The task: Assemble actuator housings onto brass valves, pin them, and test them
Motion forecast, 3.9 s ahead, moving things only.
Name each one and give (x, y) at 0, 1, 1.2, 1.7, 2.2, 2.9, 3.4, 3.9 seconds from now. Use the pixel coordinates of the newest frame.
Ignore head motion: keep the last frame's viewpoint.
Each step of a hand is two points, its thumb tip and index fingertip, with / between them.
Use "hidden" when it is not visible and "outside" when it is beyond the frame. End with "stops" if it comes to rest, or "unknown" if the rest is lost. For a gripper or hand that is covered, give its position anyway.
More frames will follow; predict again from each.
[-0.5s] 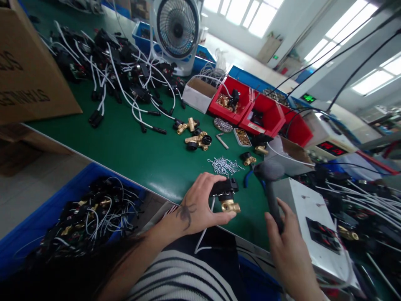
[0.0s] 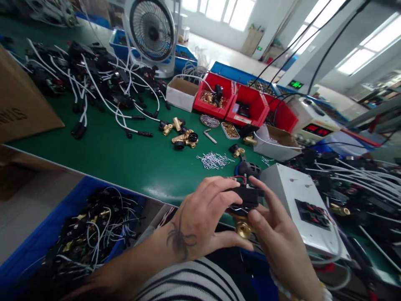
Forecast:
black actuator with brass valve assembly: (244, 206) (233, 204) (236, 207) (240, 215) (239, 212) (233, 205) (229, 199) (232, 203)
left hand: (258, 250)/(244, 203) (230, 182)/(230, 190) (232, 185)/(233, 190) (235, 194)/(235, 189) (235, 192)/(233, 184) (213, 177)/(244, 188) (209, 177)/(238, 185) (228, 187)/(222, 174)
right hand: (250, 205)/(248, 178) (304, 172)/(303, 168) (292, 179)/(291, 177) (295, 175)/(294, 174) stops

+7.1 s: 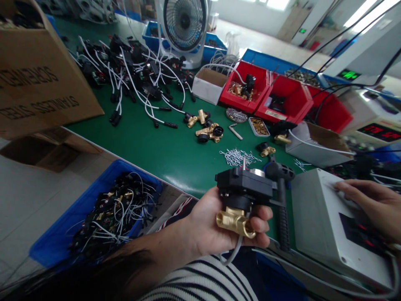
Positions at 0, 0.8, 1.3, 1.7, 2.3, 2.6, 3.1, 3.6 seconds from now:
black actuator with brass valve assembly: (241, 198) (244, 204) (258, 197) (262, 195) (260, 200) (263, 197) (261, 194) (257, 192)
left hand: (241, 183)/(269, 193) (248, 185)/(278, 196) (230, 176)/(279, 187) (255, 179)/(242, 155) (251, 175)/(243, 170) (243, 166)/(250, 166) (243, 163)/(251, 165) (239, 160)/(251, 166)

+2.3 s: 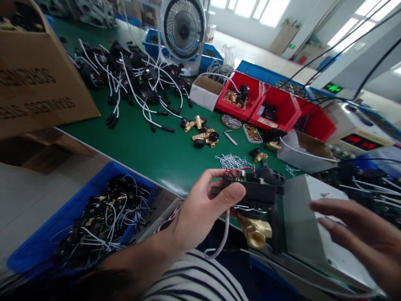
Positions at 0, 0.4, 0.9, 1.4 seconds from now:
left hand: (244, 181)/(237, 175) (236, 172)/(243, 172) (236, 169)/(244, 170) (232, 167)/(244, 172)

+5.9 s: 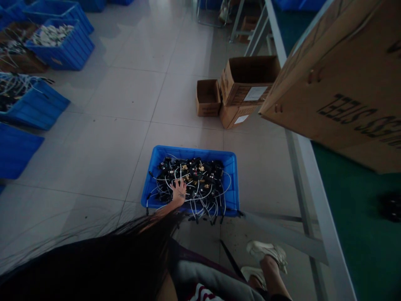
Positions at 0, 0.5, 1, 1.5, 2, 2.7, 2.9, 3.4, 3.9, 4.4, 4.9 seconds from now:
left hand: (189, 193)/(188, 187) (220, 195)/(218, 189) unknown

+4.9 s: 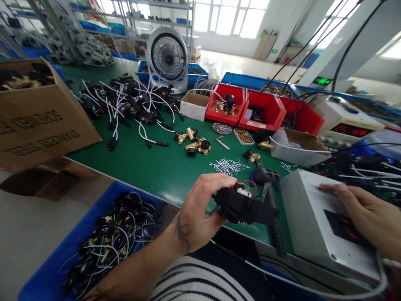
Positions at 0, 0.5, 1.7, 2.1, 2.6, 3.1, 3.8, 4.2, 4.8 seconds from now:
black actuator housing with white cable: (243, 207) (260, 215) (260, 221) (263, 227) (255, 219) (223, 213) (218, 180) (215, 193) (217, 193)
brass valve with round black flange: (193, 149) (193, 149) (193, 149) (193, 149) (193, 149) (193, 149) (230, 194) (267, 211) (252, 220)
left hand: (235, 208)/(237, 184) (242, 210)/(260, 194) (256, 257)/(248, 180) (254, 248)/(257, 203) (248, 244)/(246, 187) (230, 202)/(224, 203) (234, 174)/(222, 172) (223, 208)/(215, 186) (219, 191)/(220, 184)
right hand: (333, 185)/(321, 188) (301, 243)/(267, 191) (283, 237)/(269, 196) (291, 203)/(261, 197) (271, 243)/(258, 191) (215, 223)/(221, 194) (231, 199)/(229, 180) (270, 218)/(259, 195) (277, 224)/(245, 209)

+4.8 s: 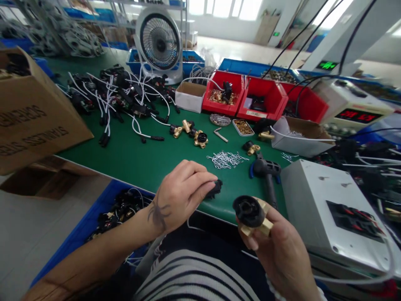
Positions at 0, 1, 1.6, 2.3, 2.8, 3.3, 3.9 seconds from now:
black actuator housing with white cable: (213, 188) hidden hidden (211, 184) (206, 175) (206, 178) (206, 175)
brass valve with round black flange: (251, 215) (248, 230) (244, 231) (268, 224) (267, 226) (262, 224) (240, 223)
left hand: (215, 186)/(217, 178) (238, 204)/(233, 202) (235, 206)/(231, 207) (217, 188)/(211, 175) (195, 160)/(213, 161) (195, 166)/(210, 160) (195, 163)/(210, 153)
right hand: (278, 220)/(243, 204) (268, 233)/(241, 212) (262, 238)/(238, 214) (264, 231)/(262, 202) (261, 236)/(260, 205) (274, 236)/(253, 208) (251, 244)/(238, 207)

